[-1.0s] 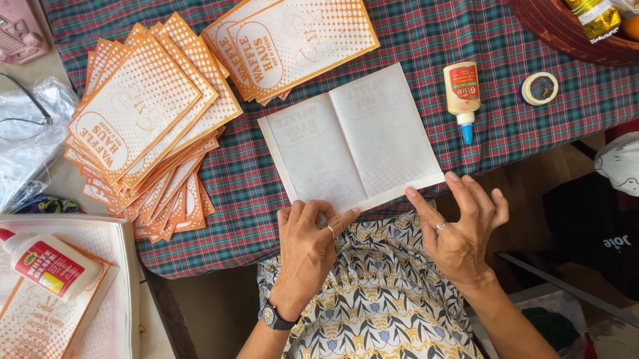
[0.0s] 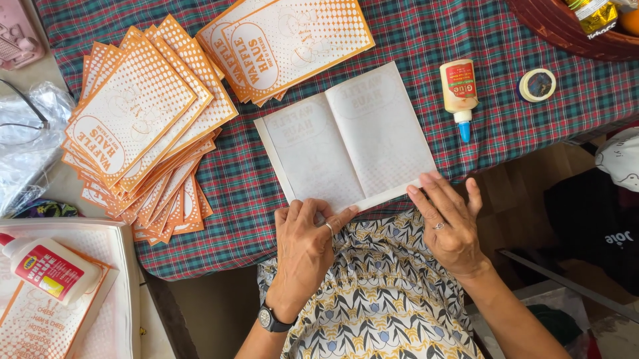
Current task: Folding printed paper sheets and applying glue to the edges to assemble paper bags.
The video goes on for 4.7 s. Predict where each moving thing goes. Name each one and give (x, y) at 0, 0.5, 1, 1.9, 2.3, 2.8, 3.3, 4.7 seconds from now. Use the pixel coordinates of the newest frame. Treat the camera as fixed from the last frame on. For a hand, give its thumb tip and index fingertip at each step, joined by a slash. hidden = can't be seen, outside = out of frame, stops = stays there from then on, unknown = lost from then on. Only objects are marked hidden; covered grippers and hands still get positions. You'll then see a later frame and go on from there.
white creased paper sheet: (346, 140) (345, 140) (344, 140) (340, 150) (337, 149) (336, 149) (336, 148) (340, 146)
left hand: (320, 216)/(356, 204) (317, 217)/(356, 203) (317, 216)/(355, 203) (387, 204)/(385, 192) (390, 196)/(382, 198) (389, 194)/(381, 198) (390, 194)/(381, 194) (312, 219)/(298, 211)
right hand: (426, 196)/(411, 188) (460, 189)/(449, 176) (418, 204)/(398, 193) (407, 193)/(403, 182) (407, 190)/(406, 186) (405, 186)/(403, 184) (400, 189)/(403, 187) (392, 209)/(372, 206)

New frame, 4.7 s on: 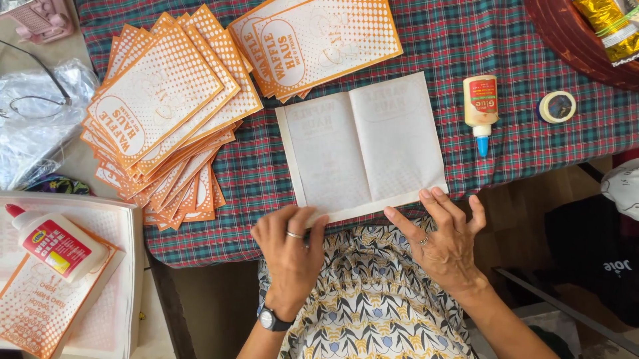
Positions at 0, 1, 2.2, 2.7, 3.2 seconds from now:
left hand: (326, 217)/(314, 208) (289, 226)/(304, 217) (295, 209)/(314, 191) (318, 223)/(317, 191) (323, 243)/(320, 191)
right hand: (405, 214)/(386, 210) (424, 212)/(400, 207) (332, 222)/(324, 206) (332, 228)/(328, 230) (328, 239)/(316, 230)

